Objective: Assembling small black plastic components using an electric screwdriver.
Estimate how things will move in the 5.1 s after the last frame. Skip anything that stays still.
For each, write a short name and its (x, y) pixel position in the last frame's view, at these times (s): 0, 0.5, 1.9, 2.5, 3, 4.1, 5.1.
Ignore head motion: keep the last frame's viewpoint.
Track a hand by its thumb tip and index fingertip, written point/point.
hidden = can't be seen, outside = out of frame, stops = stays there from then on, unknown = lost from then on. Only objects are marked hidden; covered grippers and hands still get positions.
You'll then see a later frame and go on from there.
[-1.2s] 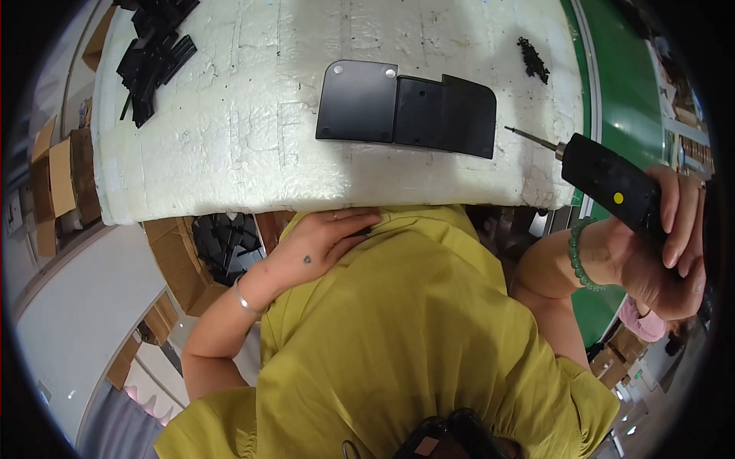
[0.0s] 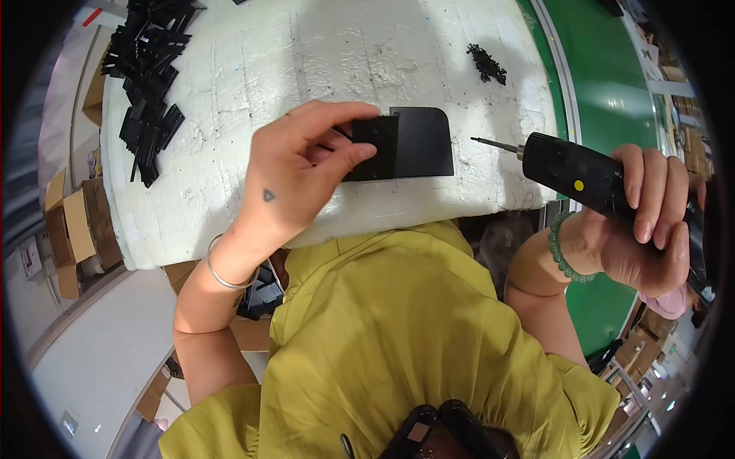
black electric screwdriver: (591, 180) (577, 164) (641, 82) (620, 88) (662, 127) (601, 200) (426, 234)
tiny black screw: hidden hidden hidden (490, 82) (511, 68) (411, 137) hidden
left hand: (357, 144)/(364, 109) (364, 152)/(353, 112) (352, 150)/(330, 85) (365, 76)/(363, 52) (497, 87)/(493, 74) (402, 108)/(386, 33) (376, 161)/(355, 125)
right hand: (679, 243)/(698, 203) (615, 196)/(661, 84) unknown

